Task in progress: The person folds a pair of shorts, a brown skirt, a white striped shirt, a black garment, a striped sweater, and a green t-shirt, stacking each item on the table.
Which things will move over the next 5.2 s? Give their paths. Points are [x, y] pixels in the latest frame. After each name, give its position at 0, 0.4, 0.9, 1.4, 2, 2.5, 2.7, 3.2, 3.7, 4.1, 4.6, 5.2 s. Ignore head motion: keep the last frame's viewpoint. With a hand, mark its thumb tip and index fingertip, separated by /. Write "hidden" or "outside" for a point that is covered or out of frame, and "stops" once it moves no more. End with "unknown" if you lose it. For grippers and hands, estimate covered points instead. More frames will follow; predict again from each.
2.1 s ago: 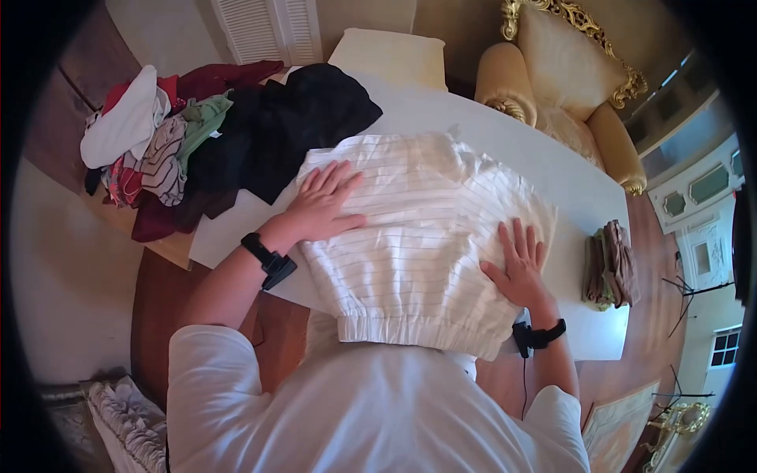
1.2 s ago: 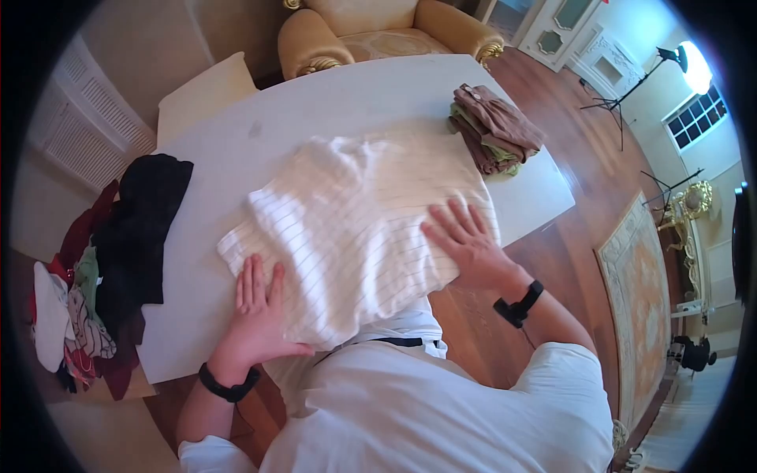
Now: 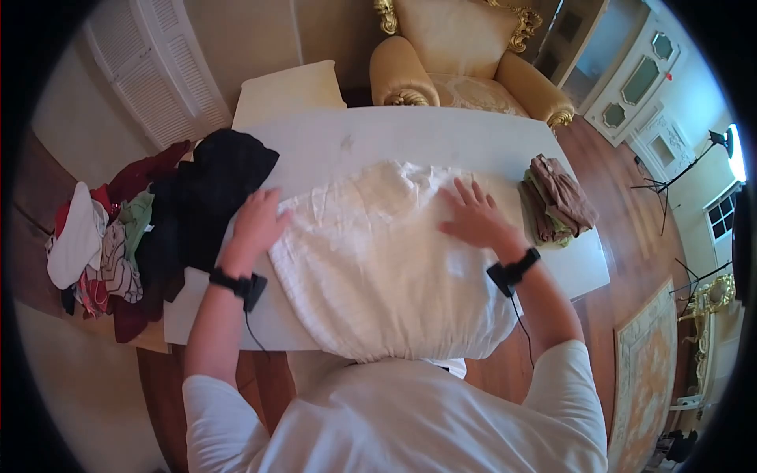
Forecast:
white striped shirt: [390, 258] [392, 245] [384, 215] [381, 213] [382, 217] [388, 217] [387, 218] [388, 212] [393, 215] [391, 217] [388, 214] [380, 214]
left hand: [293, 215]/[279, 191] [333, 240]/[319, 201] [325, 210]/[310, 173] [255, 178]/[245, 170] [275, 188]/[257, 179] [267, 181]/[260, 189] [276, 183]/[269, 188] [283, 171]/[278, 167] [335, 216]/[339, 210] [311, 187]/[310, 185] [276, 188]/[274, 191] [276, 192]/[270, 192]
right hand: [442, 227]/[446, 191] [437, 219]/[446, 185] [427, 194]/[438, 163] [498, 167]/[510, 160] [495, 180]/[508, 165] [496, 182]/[508, 176] [498, 182]/[510, 178] [493, 179]/[494, 176] [471, 214]/[469, 209] [473, 194]/[475, 188] [489, 183]/[496, 184] [492, 189]/[499, 187]

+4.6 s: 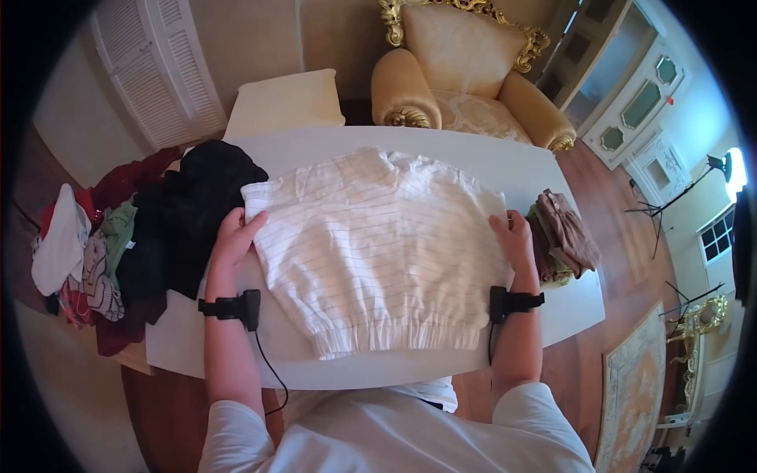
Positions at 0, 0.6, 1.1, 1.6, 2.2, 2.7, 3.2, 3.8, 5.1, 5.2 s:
white striped shirt: [384, 248] [388, 243] [367, 247] [371, 246] [359, 251] [376, 256] [384, 254] [379, 260] [378, 272] [382, 271]
left hand: [265, 213]/[262, 215] [265, 216]/[258, 215] [264, 217]/[257, 215] [267, 217]/[258, 215] [282, 208]/[277, 198] [335, 236]/[323, 208] [321, 241]/[323, 212] [325, 247]/[321, 215] [334, 357]/[335, 318] [332, 350]/[330, 314]
right hand: [492, 218]/[499, 219] [495, 225]/[501, 222] [424, 266]/[423, 252] [434, 220]/[431, 210] [472, 201]/[470, 201] [465, 204]/[464, 204] [451, 225]/[451, 208] [447, 234]/[446, 221] [435, 286]/[433, 275] [437, 288]/[435, 276]

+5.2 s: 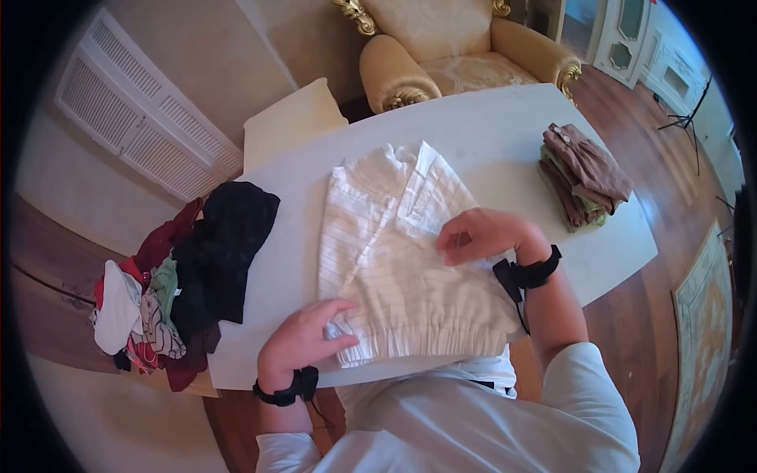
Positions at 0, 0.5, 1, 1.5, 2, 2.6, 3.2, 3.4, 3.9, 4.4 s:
left hand: [355, 344]/[351, 310] [414, 362]/[415, 333] [417, 352]/[419, 327] [354, 369]/[349, 336] [334, 357]/[346, 332] [340, 355]/[342, 332] [324, 208]/[326, 202] [335, 187]/[338, 187] [334, 190]/[336, 186] [331, 186]/[332, 181]
right hand: [450, 262]/[449, 250] [446, 255]/[445, 244] [445, 251]/[444, 244] [450, 327]/[436, 298] [481, 361]/[457, 310] [482, 356]/[461, 308] [439, 170]/[441, 151] [434, 170]/[438, 146] [426, 173]/[427, 158] [427, 174]/[428, 163]

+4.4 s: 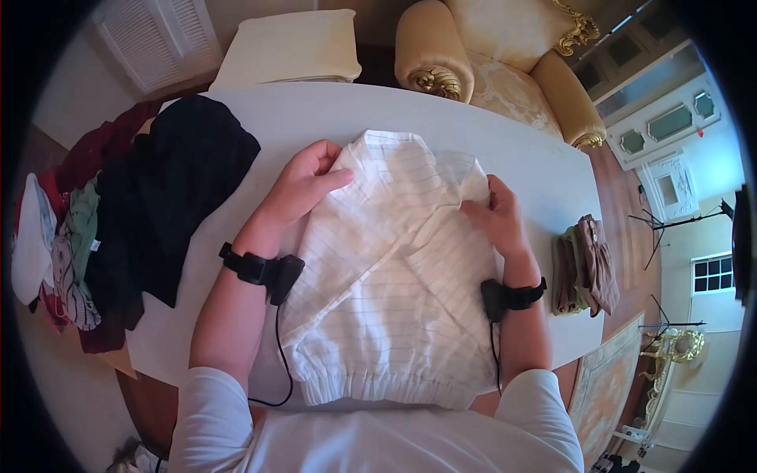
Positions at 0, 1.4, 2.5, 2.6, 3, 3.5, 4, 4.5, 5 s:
white striped shirt: [394, 272] [404, 315] [404, 321] [403, 320] [407, 321] [398, 317] [401, 310] [403, 345] [398, 361]
left hand: [352, 173]/[353, 163] [380, 232]/[387, 225] [384, 287]/[383, 274] [381, 287]/[382, 268] [387, 282]/[388, 253] [372, 255]/[373, 221] [378, 245]/[368, 226] [353, 326]/[382, 304] [360, 415]/[367, 383]
right hand: [465, 206]/[467, 190] [474, 299]/[473, 292] [441, 297]/[440, 290] [446, 298]/[445, 286] [445, 294]/[445, 275] [448, 269]/[445, 238] [454, 250]/[460, 236] [476, 326]/[467, 315] [429, 403]/[439, 390]

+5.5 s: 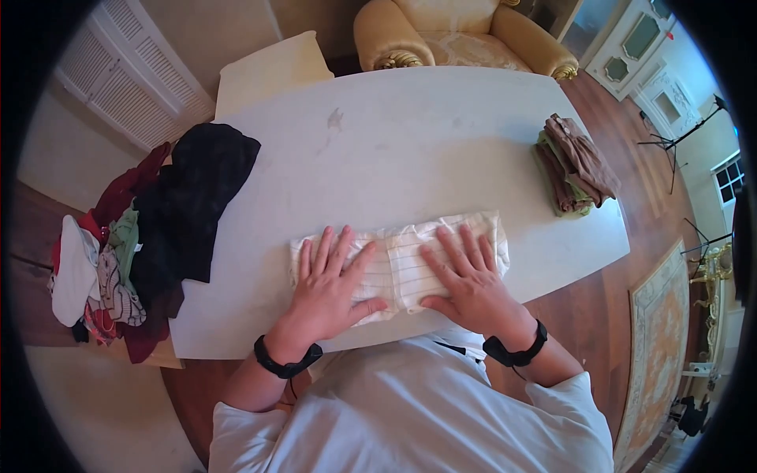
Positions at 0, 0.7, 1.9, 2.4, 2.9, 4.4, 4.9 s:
white striped shirt: [400, 266] [401, 271] [393, 268] [390, 266] [373, 259] [380, 300] [374, 296]
left hand: [382, 305]/[369, 247] [320, 241]/[311, 233] [341, 299]/[314, 239] [400, 330]/[408, 287] [334, 280]/[354, 246] [364, 341]/[375, 310] [367, 343]/[369, 311]
right hand: [425, 302]/[428, 248] [475, 234]/[478, 226] [445, 306]/[449, 250] [459, 284]/[459, 237] [453, 328]/[449, 311] [460, 323]/[441, 298] [453, 329]/[425, 304]

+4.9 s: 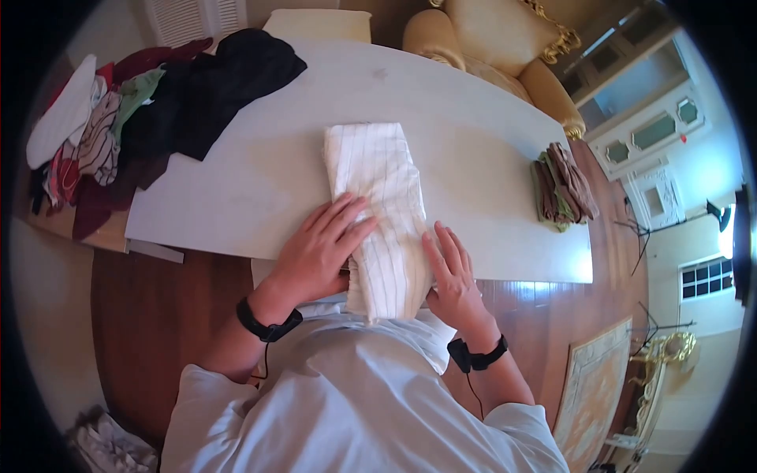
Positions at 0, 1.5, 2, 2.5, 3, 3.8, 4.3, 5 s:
white striped shirt: [378, 215] [370, 183] [377, 186] [376, 187] [397, 109] [399, 118] [397, 123] [397, 128]
left hand: [352, 265]/[374, 222] [348, 199]/[348, 184] [343, 193]/[324, 174] [389, 225]/[376, 164] [353, 111]/[328, 78] [369, 106]/[372, 109] [373, 98]/[383, 104] [374, 120]/[379, 106]
right hand: [438, 279]/[426, 236] [408, 203]/[403, 212] [429, 211]/[432, 202] [395, 209]/[382, 161] [429, 140]/[428, 129] [434, 135]/[444, 118] [434, 135]/[435, 122] [446, 119]/[440, 122]

